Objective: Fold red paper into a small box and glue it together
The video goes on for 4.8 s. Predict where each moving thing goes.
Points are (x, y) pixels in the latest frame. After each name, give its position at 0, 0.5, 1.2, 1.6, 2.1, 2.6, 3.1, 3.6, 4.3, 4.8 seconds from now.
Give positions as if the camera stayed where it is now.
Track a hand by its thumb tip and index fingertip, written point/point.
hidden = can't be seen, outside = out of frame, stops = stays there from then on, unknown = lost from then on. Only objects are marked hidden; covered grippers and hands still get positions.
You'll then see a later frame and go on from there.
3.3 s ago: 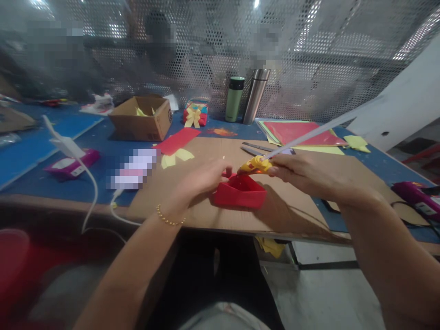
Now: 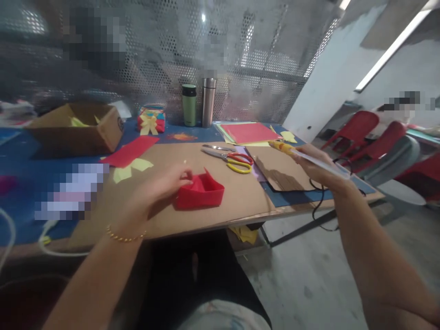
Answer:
yellow hot glue gun: (285, 148) (276, 164) (282, 167) stops
left hand: (190, 182)/(189, 186) (192, 185)/(191, 188) (190, 185)/(191, 190) (190, 184)/(190, 191) (194, 186)/(190, 192) (189, 187)/(191, 190) (192, 186)/(193, 189) (193, 188)/(194, 191) (194, 190)/(198, 194) (196, 191)/(199, 195)
right hand: (287, 154)/(293, 159) (271, 158)/(267, 160) (209, 191)/(209, 190) (205, 188)/(202, 187) (204, 191)/(204, 188) (203, 191)/(202, 187) (202, 190)/(203, 188) (206, 188)/(206, 189) (212, 172)/(213, 180) (209, 180)/(208, 184)

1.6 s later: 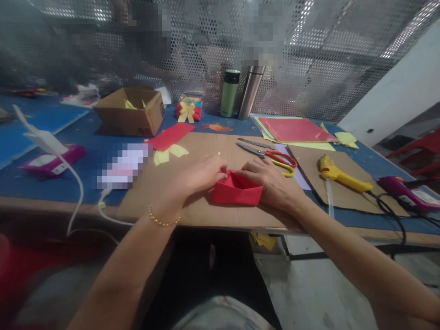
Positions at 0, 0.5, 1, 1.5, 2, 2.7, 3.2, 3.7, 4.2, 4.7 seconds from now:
left hand: (223, 176)/(221, 183) (227, 179)/(222, 184) (222, 179)/(223, 182) (225, 179)/(225, 181) (226, 181)/(226, 184) (226, 182)/(230, 188) (228, 185)/(231, 189) (236, 173)/(223, 183) (229, 173)/(224, 169) (234, 178)/(227, 180)
right hand: (238, 182)/(233, 181) (236, 185)/(235, 182) (234, 185)/(233, 181) (234, 184)/(234, 182) (239, 182)/(237, 184) (249, 167)/(246, 176) (243, 174)/(239, 179) (240, 178)/(240, 174) (238, 176)/(243, 179) (238, 172)/(244, 174)

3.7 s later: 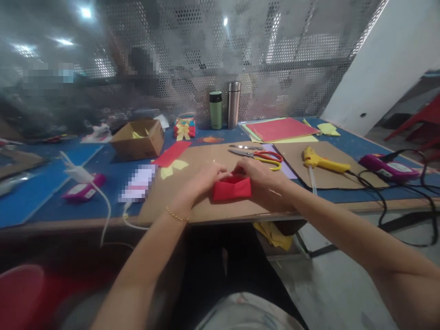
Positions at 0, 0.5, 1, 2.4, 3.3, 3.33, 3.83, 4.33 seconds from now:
red folded paper box: (232, 188) (233, 187) (230, 192) (228, 172) (229, 176) (229, 176) (228, 175) (230, 170)
left hand: (230, 175)/(221, 185) (226, 176)/(222, 174) (229, 179)/(223, 181) (227, 161)/(223, 160) (227, 164)/(223, 163) (227, 164)/(223, 164) (227, 165)/(224, 162) (222, 156)/(220, 157)
right hand: (236, 179)/(236, 176) (234, 178)/(238, 179) (231, 173)/(237, 174) (226, 161)/(234, 160) (226, 160)/(232, 163) (226, 160)/(233, 163) (223, 161)/(230, 163) (226, 155)/(233, 156)

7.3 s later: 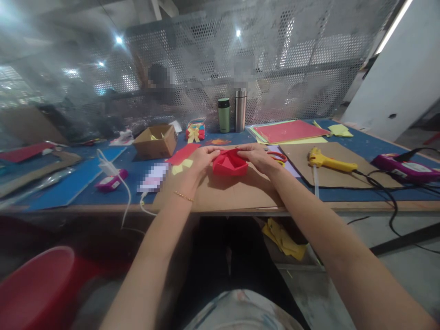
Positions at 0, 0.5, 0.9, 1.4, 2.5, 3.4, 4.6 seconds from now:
red folded paper box: (230, 163) (230, 163) (230, 165) (228, 164) (231, 168) (230, 168) (230, 173)
left hand: (222, 152)/(224, 150) (220, 153)/(224, 152) (221, 154)/(226, 153) (219, 154)/(225, 152) (227, 154)/(225, 159) (229, 153)/(224, 161) (233, 158)/(225, 166)

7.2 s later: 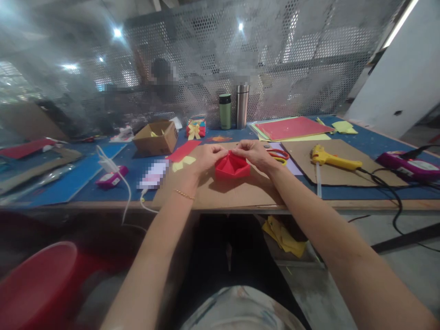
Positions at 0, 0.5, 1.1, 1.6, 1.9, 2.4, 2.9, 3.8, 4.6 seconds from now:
left hand: (230, 152)/(225, 159) (230, 154)/(225, 160) (225, 152)/(223, 157) (229, 153)/(225, 159) (227, 152)/(224, 158) (229, 155)/(227, 160) (232, 157)/(226, 158) (228, 166)/(229, 143) (227, 163)/(223, 163)

